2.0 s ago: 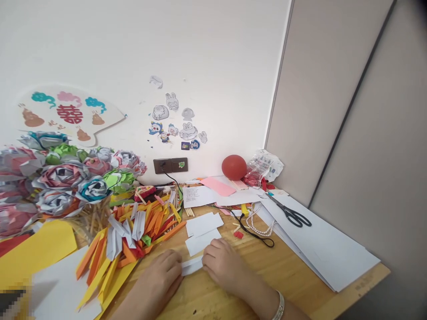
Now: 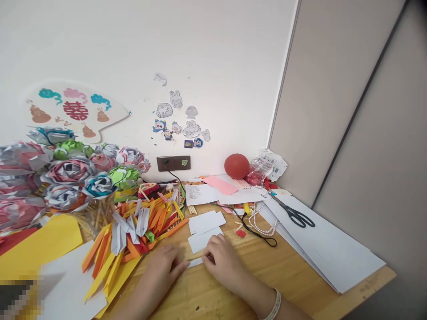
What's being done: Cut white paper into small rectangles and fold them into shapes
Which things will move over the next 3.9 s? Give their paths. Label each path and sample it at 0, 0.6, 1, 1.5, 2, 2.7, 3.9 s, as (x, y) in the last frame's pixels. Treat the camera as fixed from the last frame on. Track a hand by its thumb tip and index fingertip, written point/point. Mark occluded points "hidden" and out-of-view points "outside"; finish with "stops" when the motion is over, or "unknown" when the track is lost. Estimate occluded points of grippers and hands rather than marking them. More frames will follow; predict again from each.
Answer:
left hand: (187, 260)/(179, 269) (190, 263)/(185, 270) (189, 265)/(188, 269) (190, 267)/(190, 273) (195, 266)/(195, 275) (190, 263)/(182, 282) (192, 265)/(186, 274)
right hand: (206, 255)/(206, 261) (203, 260)/(205, 256) (203, 263)/(203, 259) (200, 269)/(200, 262) (198, 269)/(201, 270) (207, 264)/(201, 268) (206, 261)/(205, 262)

